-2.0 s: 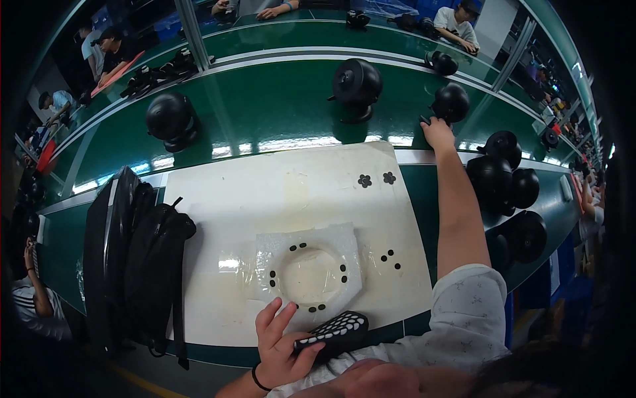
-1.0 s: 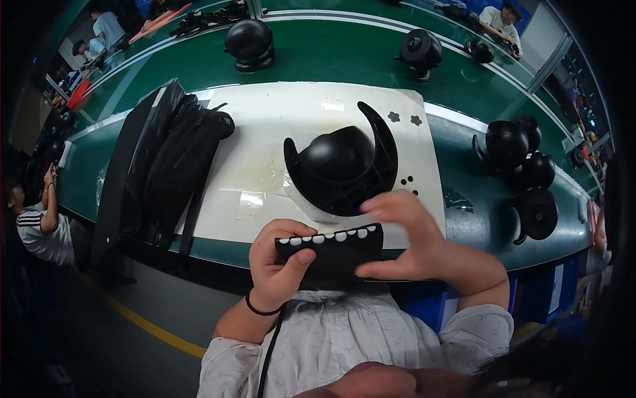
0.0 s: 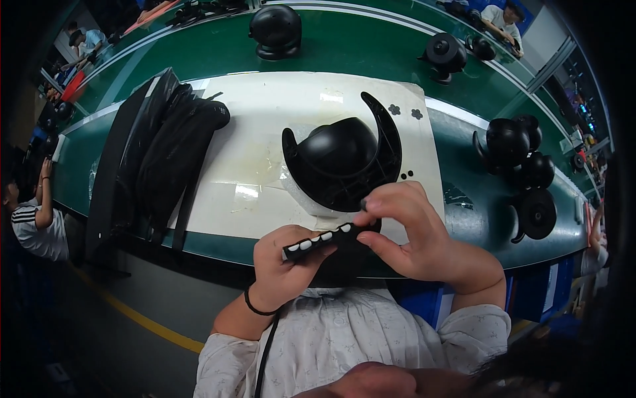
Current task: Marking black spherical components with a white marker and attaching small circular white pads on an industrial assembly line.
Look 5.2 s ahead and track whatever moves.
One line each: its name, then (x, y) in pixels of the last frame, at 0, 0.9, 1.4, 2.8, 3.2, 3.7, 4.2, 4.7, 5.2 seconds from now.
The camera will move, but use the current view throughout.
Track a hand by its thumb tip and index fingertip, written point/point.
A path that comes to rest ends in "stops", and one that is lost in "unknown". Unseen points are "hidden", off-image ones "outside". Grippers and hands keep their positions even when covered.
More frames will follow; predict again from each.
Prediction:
black sheet of adhesive pads: (333, 251) (345, 245) (352, 241) (352, 238) (353, 239) (347, 237) (340, 252) (336, 250) (325, 255)
left hand: (330, 248)/(320, 237) (335, 246)/(330, 234) (346, 231)/(345, 219) (347, 228)/(341, 218) (347, 229)/(342, 219) (343, 229)/(337, 219) (340, 250)/(323, 240) (344, 247)/(332, 234) (340, 249)/(320, 244)
right hand: (366, 236)/(366, 216) (391, 197)/(414, 133) (386, 182)/(395, 117) (400, 214)/(400, 184) (405, 163)/(404, 158) (401, 196)/(412, 158) (372, 248)/(377, 231) (370, 248)/(367, 242) (340, 263)/(334, 258)

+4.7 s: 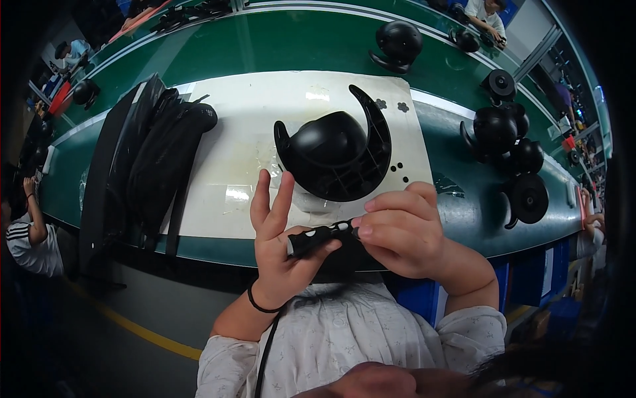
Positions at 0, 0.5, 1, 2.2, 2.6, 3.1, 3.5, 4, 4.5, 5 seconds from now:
black sheet of adhesive pads: (331, 245) (320, 251) (335, 245) (347, 240) (344, 240) (340, 239) (333, 247) (322, 239) (322, 243) (314, 204)
black sphere with crescent base: (333, 149) (333, 149) (331, 153) (348, 160) (342, 164) (335, 165) (335, 162) (425, 16) stops
left hand: (338, 242)/(325, 229) (334, 244)/(314, 241) (343, 241)/(322, 237) (344, 241)/(325, 234) (339, 240)/(323, 233) (337, 240)/(321, 233) (326, 252)/(310, 239) (317, 243)/(283, 193) (318, 238)/(295, 207) (299, 159)/(280, 107)
right hand: (365, 240)/(361, 234) (335, 257)/(330, 249) (347, 196)/(345, 125) (372, 126)/(373, 100) (382, 104)/(377, 101) (388, 124)/(377, 97) (377, 76)/(363, 88) (386, 64)/(382, 63) (419, 70)/(418, 66) (415, 86)/(422, 79)

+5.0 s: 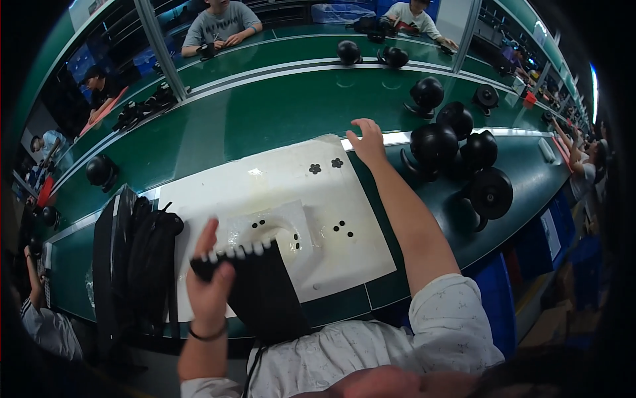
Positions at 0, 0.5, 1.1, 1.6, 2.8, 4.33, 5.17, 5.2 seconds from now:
black sheet of adhesive pads: (260, 289) (279, 256) (342, 206) (333, 216) (325, 223) (338, 216) (347, 159) (349, 163)
black sphere with crescent base: (348, 52) (348, 52) (349, 49) (347, 44) (388, 52) stops
black sphere with crescent base: (395, 58) (395, 58) (395, 58) (395, 58) (400, 62) (388, 109) (325, 131) (325, 135)
black sphere with crescent base: (426, 96) (426, 96) (426, 96) (426, 96) (426, 96) (409, 92) (368, 105) (372, 108)
left hand: (236, 261)/(218, 218) (285, 214)/(268, 192) (330, 213)/(314, 187) (327, 217)/(317, 201) (316, 218)/(309, 211) (335, 205)/(323, 183) (337, 141)/(303, 127) (342, 151)/(305, 135)
right hand: (350, 133)/(355, 122) (360, 81)/(376, 65) (341, 59)/(363, 46) (352, 52)/(365, 51) (395, 64)/(413, 63) (423, 107)/(408, 77) (386, 134)/(361, 95) (391, 139)/(366, 97)

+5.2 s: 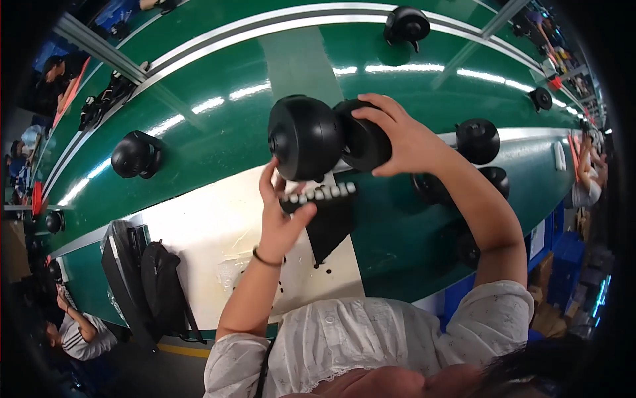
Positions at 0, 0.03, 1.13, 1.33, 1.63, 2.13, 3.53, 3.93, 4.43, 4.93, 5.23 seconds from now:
black sheet of adhesive pads: (326, 214) (327, 225) (230, 363) (196, 367) (200, 364) (260, 331) (278, 346) (275, 344) (274, 346) (275, 344) (281, 337)
black sphere with crescent base: (306, 137) (306, 146) (352, 223) stops
black sphere with crescent base: (363, 134) (367, 144) hidden hidden hidden (400, 187) stops
black sphere with crescent base: (135, 156) (135, 156) (135, 156) (135, 156) (145, 206) (246, 303) (255, 305) stops
left hand: (315, 197)/(276, 154) (320, 217)/(279, 170) (197, 376)/(209, 342) (163, 370)/(181, 359) (173, 368)/(189, 354) (245, 328)/(226, 297) (267, 344)/(260, 338) (277, 331)/(272, 331) (278, 334)/(274, 332) (278, 332)/(274, 329) (280, 331)/(279, 328)
right hand: (380, 166)/(355, 110) (385, 177)/(361, 121) (241, 228)/(213, 180) (169, 170)/(146, 128) (177, 216)/(156, 154) (278, 293)/(251, 250) (281, 344)/(274, 333) (283, 343)/(276, 343) (283, 348)/(272, 356) (286, 354)/(277, 367) (290, 365)/(281, 363)

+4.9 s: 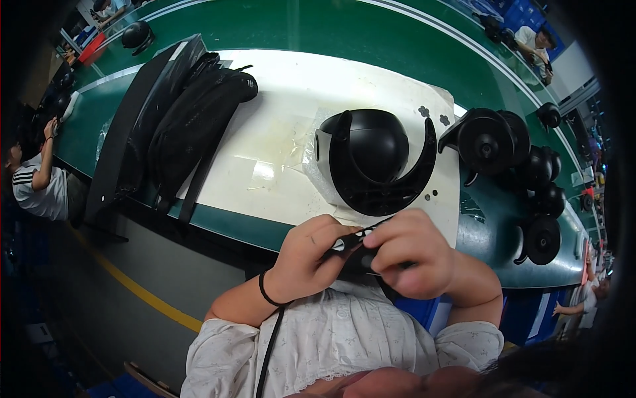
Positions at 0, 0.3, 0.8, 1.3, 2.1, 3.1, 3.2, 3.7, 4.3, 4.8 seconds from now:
black sheet of adhesive pads: (356, 251) (372, 242) (374, 227) (376, 232) (375, 234) (380, 232) (382, 233) (378, 235) (369, 240) (374, 240)
black sphere with crescent base: (376, 157) (376, 157) (375, 141) (376, 143) stops
left hand: (344, 251)/(357, 231) (343, 254)/(363, 234) (355, 210)/(377, 197) (348, 215)/(375, 202) (353, 212)/(373, 203) (354, 213)/(373, 205) (356, 212)/(374, 205) (360, 211)/(369, 207) (361, 235)/(350, 218) (363, 238)/(349, 225)
right hand: (374, 271)/(384, 270) (373, 296)/(375, 276) (415, 171)/(445, 96) (414, 169)/(428, 90) (412, 200)/(420, 135) (438, 182)/(446, 161) (437, 177)/(441, 169) (424, 188)/(436, 169) (402, 239)/(414, 220) (407, 240)/(421, 219)

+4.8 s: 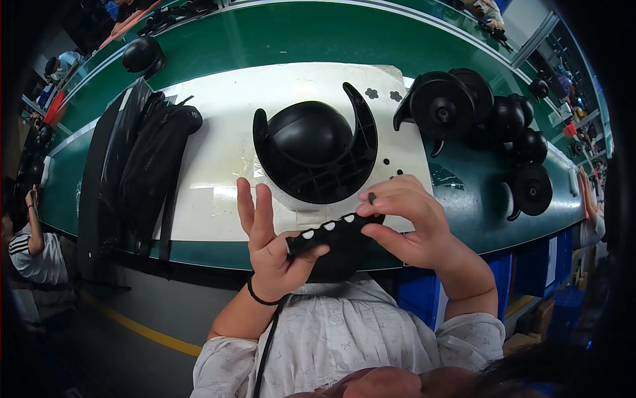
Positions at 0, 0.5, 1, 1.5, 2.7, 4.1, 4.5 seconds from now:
black sheet of adhesive pads: (336, 242) (325, 241) (320, 247) (326, 246) (335, 236) (335, 236) (282, 242)
black sphere with crescent base: (314, 147) (314, 147) (314, 147) (298, 149) (288, 156) (323, 152) (337, 88)
left hand: (327, 241)/(310, 231) (321, 238)/(303, 229) (323, 242)/(303, 233) (328, 234)/(305, 230) (328, 233)/(307, 230) (323, 231)/(296, 231) (268, 243)/(249, 232)
right hand: (371, 233)/(374, 211) (366, 230)/(367, 206) (348, 238)/(345, 226) (325, 191)/(310, 88) (292, 135)/(271, 83) (383, 114)/(376, 88) (371, 32)/(361, 48)

